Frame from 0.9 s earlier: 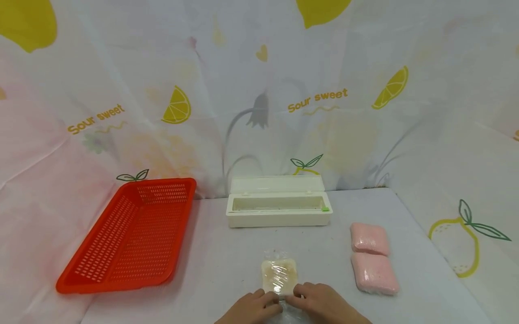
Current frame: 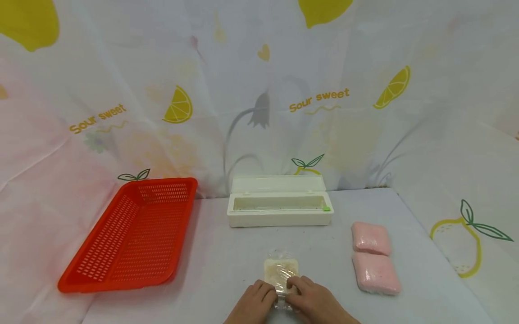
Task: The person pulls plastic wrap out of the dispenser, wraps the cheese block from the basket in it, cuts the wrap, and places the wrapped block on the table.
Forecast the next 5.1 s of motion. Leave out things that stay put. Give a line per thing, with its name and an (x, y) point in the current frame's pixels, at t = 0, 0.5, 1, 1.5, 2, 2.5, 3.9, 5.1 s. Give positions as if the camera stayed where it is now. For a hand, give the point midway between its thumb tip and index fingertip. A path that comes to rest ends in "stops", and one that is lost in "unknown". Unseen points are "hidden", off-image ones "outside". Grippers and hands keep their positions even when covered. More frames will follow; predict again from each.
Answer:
left hand: (275, 309) (269, 290) (274, 288) (279, 297) (293, 304) (276, 283) (272, 290) (277, 285)
right hand: (283, 306) (283, 292) (283, 284) (284, 284) (308, 259) (310, 262) (285, 299) (279, 279)

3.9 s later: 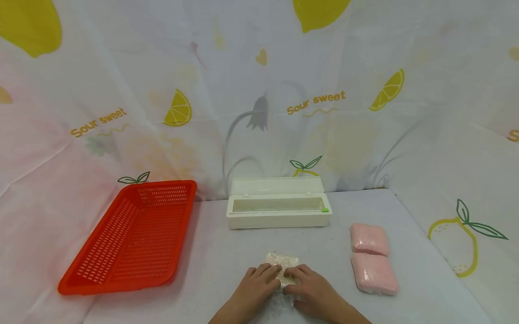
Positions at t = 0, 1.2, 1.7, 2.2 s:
left hand: (271, 290) (276, 285) (274, 284) (269, 271)
right hand: (284, 299) (278, 279) (283, 287) (286, 271)

